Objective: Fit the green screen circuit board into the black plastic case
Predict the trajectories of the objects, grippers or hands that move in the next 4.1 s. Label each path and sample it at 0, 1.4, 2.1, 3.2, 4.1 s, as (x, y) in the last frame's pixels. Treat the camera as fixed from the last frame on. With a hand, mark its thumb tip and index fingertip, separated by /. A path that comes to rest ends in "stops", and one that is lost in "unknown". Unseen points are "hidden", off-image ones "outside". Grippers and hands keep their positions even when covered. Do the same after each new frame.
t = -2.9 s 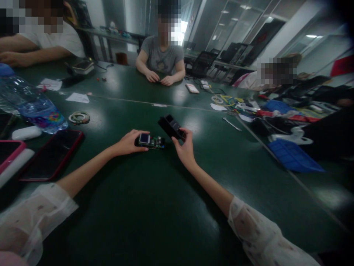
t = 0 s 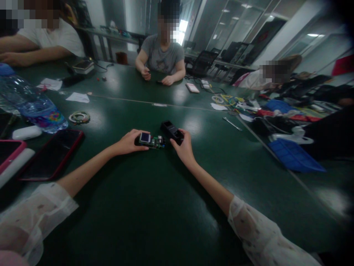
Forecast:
black plastic case cover: (173, 132) (162, 131) (158, 135) (154, 141) (154, 141)
right hand: (173, 140)/(179, 130) (167, 144)/(173, 128) (165, 147)/(169, 130) (159, 151)/(160, 136) (160, 151)/(160, 136)

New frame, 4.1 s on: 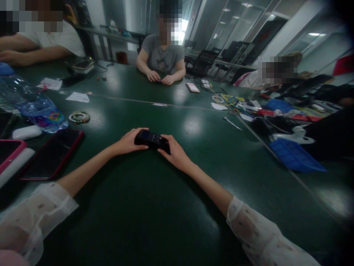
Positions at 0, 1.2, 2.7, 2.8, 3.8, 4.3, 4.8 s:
black plastic case cover: (154, 140) (155, 141) (159, 134) (162, 130) (170, 132) stops
right hand: (160, 150)/(161, 136) (160, 151)/(161, 135) (164, 145)/(168, 130) (167, 142)/(172, 128) (173, 140)/(177, 129) stops

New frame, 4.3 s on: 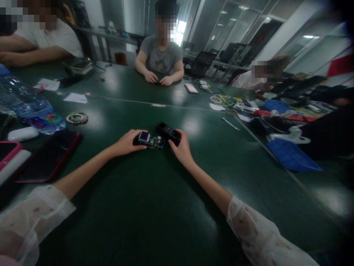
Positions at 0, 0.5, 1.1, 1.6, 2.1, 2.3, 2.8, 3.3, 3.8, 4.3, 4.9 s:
black plastic case cover: (169, 133) (169, 133) (169, 133) (168, 133) (169, 133) (172, 129) (161, 130) (152, 141) stops
left hand: (146, 147)/(147, 132) (146, 147)/(147, 132) (145, 148)/(147, 132) (145, 148)/(148, 132) (145, 148)/(148, 132) (145, 148)/(148, 132) (145, 148)/(146, 133) (146, 150)/(143, 122) (147, 150)/(146, 130) stops
right hand: (171, 141)/(175, 130) (171, 141)/(175, 130) (171, 141)/(176, 130) (171, 141)/(176, 130) (171, 140)/(176, 130) (174, 138)/(180, 129) (167, 143)/(172, 127) (158, 151)/(158, 135) stops

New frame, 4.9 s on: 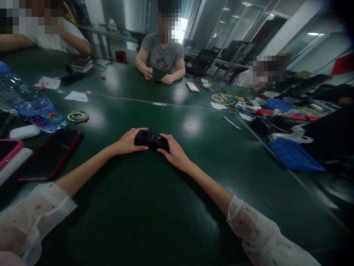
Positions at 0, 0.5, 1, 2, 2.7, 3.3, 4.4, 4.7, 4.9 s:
black plastic case cover: (153, 140) (155, 138) (156, 137) (165, 128) (178, 131) (177, 131) (158, 134) (153, 139) (153, 139)
right hand: (159, 150)/(160, 135) (160, 148)/(161, 134) (161, 148)/(163, 133) (168, 140)/(174, 126) (177, 136)/(185, 130) (178, 138)/(186, 129) (165, 144)/(168, 130) (161, 146)/(166, 129) (162, 145)/(166, 129)

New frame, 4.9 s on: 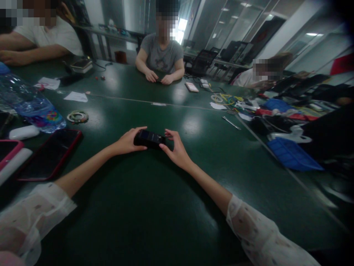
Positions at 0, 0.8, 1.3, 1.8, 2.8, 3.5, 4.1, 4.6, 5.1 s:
black plastic case cover: (152, 139) (153, 139) (153, 139) (155, 138) (156, 137) (157, 134) (161, 130) (172, 125) (176, 127)
right hand: (161, 145)/(165, 130) (159, 149)/(162, 132) (159, 149)/(161, 135) (160, 148)/(162, 135) (161, 146)/(163, 133) (162, 145)/(166, 131) (165, 142)/(171, 129) (174, 137)/(182, 126) unknown

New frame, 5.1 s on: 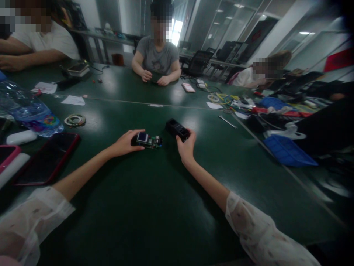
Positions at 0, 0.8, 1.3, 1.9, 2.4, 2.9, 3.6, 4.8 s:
black plastic case cover: (172, 128) (178, 131) (178, 131) (178, 131) (177, 130) (165, 128) (151, 137) (150, 140)

